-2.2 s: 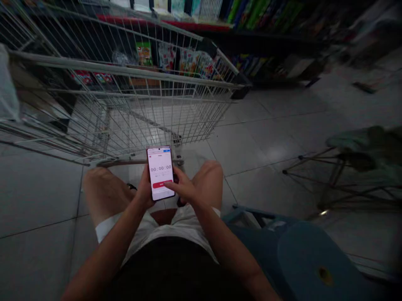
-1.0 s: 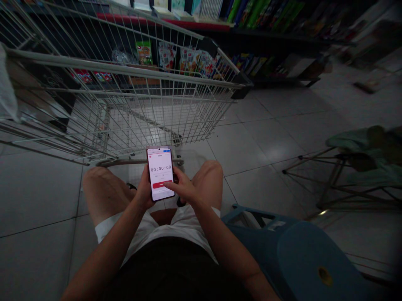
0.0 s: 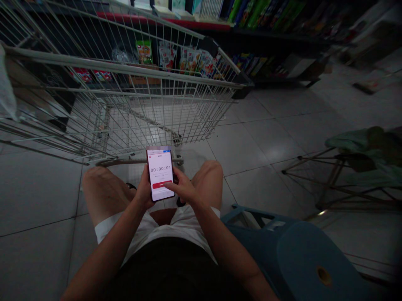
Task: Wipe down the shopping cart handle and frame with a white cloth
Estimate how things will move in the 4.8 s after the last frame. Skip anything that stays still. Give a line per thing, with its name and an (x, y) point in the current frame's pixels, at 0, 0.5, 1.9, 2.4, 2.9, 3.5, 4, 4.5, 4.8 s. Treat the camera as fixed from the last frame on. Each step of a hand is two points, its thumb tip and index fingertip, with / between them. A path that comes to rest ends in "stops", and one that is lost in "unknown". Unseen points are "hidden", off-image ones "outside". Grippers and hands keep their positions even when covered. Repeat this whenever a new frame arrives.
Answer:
white cloth: (6, 85) (6, 85) (6, 85) (6, 85) (6, 85) (6, 85) (7, 100) (146, 101) (82, 105)
metal shopping cart: (122, 96) (122, 96) (122, 96) (122, 96) (122, 96) (122, 96) (122, 96) (91, 93) (67, 92)
left hand: (149, 165)/(168, 164) (149, 165)/(168, 164) (204, 160)/(208, 161) (207, 162)/(212, 165) (205, 164)/(210, 167) (148, 177)/(158, 175) unknown

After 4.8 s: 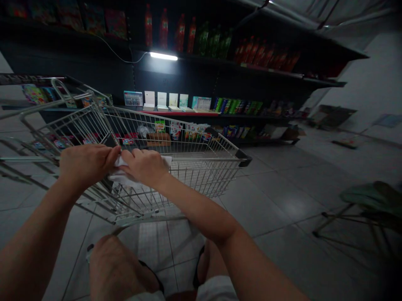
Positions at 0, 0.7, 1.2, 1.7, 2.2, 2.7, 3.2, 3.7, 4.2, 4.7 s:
white cloth: (133, 171) (171, 167) (193, 167) (215, 155) (211, 164) (195, 161) (197, 168) (169, 159) (194, 169) (227, 192)
metal shopping cart: (135, 167) (152, 160) (155, 159) (158, 163) (158, 163) (158, 163) (158, 163) (145, 160) (141, 163) (144, 167)
left hand: (120, 151)/(108, 160) (160, 156)/(146, 162) (158, 155)/(141, 161) (170, 146)/(166, 133) (199, 163)/(196, 162) (183, 159)/(177, 154) (175, 161)/(172, 151) (160, 155)/(149, 162) (141, 157)/(130, 162) (134, 164)/(126, 166)
right hand: (117, 170)/(129, 157) (162, 167)/(170, 160) (183, 163)/(191, 161) (221, 151)/(211, 145) (205, 138)/(197, 131) (199, 184)/(195, 170) (189, 165)/(187, 146) (163, 168)/(165, 153) (182, 174)/(189, 166) (225, 190)/(216, 185)

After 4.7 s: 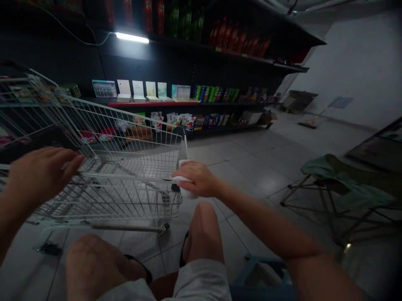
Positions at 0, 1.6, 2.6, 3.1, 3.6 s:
white cloth: (185, 180) (176, 152) (174, 156) (169, 145) (154, 174)
metal shopping cart: (94, 163) (110, 149) (137, 143) (140, 148) (142, 152)
left hand: (81, 161)/(75, 165) (99, 161)/(94, 169) (129, 166)/(113, 170) unknown
right hand: (182, 178)/(178, 174) (173, 143)/(177, 148) (167, 154)/(171, 154) (166, 139)/(166, 140) (151, 170)/(152, 169)

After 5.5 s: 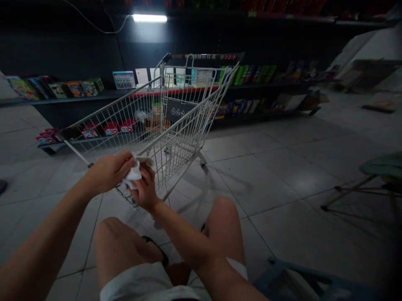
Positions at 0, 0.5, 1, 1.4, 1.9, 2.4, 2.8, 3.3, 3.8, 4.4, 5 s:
white cloth: (134, 173) (142, 158) (157, 143) (160, 157) (157, 123) (157, 124) (141, 176) (151, 189) (169, 158) (141, 153) (166, 186)
metal shopping cart: (157, 134) (157, 133) (157, 132) (155, 133) (150, 135) (147, 136) stops
left hand: (134, 163)/(130, 169) (129, 159)/(126, 165) (132, 150)/(127, 159) (135, 148)/(130, 155) (130, 150)/(123, 157) (123, 148)/(117, 156) (130, 144)/(124, 157) (131, 144)/(125, 157) (131, 144)/(125, 157) (130, 145)/(125, 157) (129, 146)/(123, 159)
right hand: (133, 188)/(131, 180) (141, 175)/(138, 166) (155, 163)/(150, 153) (163, 167)/(155, 160) (160, 130)/(151, 127) (164, 137)/(156, 130) (147, 178)/(142, 177) (151, 190)/(147, 192) (164, 163)/(162, 159) (146, 156)/(138, 150) (166, 185)/(161, 181)

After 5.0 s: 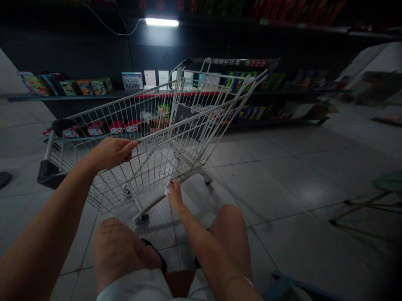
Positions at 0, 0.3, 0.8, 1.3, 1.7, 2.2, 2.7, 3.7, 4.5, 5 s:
white cloth: (170, 188) (171, 172) (160, 131) (203, 113) (217, 115) (214, 115) (213, 133) (208, 139) (189, 175) (189, 160)
metal shopping cart: (155, 138) (155, 136) (150, 142) (145, 144) (142, 145) (138, 148) (143, 144) stops
left hand: (138, 144)/(131, 158) (137, 146)/(130, 158) (135, 146)/(128, 159) (127, 152)/(120, 163) (107, 152)/(106, 160) (166, 133)/(157, 143) (162, 135)/(150, 145) (157, 137)/(146, 147) stops
right hand: (170, 187)/(165, 183) (171, 180)/(170, 175) (163, 143)/(155, 129) (207, 118)/(198, 110) (223, 115)/(213, 107) (224, 121)/(213, 105) (221, 142)/(218, 126) (204, 148)/(203, 134) (185, 176)/(188, 165) (187, 168)/(186, 157)

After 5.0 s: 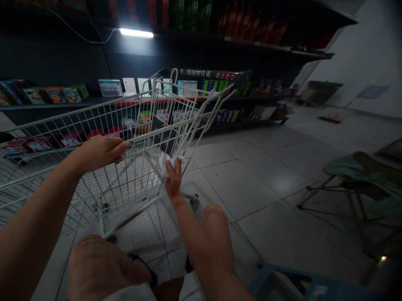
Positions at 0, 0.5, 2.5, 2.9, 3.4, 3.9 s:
white cloth: (170, 164) (157, 164) (179, 135) (184, 121) (204, 86) (182, 114)
metal shopping cart: (119, 152) (115, 153) (101, 157) (93, 157) (92, 158) (80, 160)
left hand: (129, 144)/(119, 155) (129, 145)/(119, 155) (92, 144)/(89, 154) (177, 110)/(170, 117) (166, 109)/(156, 126) (137, 120)/(137, 134)
right hand: (168, 173)/(166, 162) (155, 173)/(152, 162) (197, 140)/(181, 126) (188, 130)/(174, 123) (203, 104)/(194, 87) (186, 119)/(180, 110)

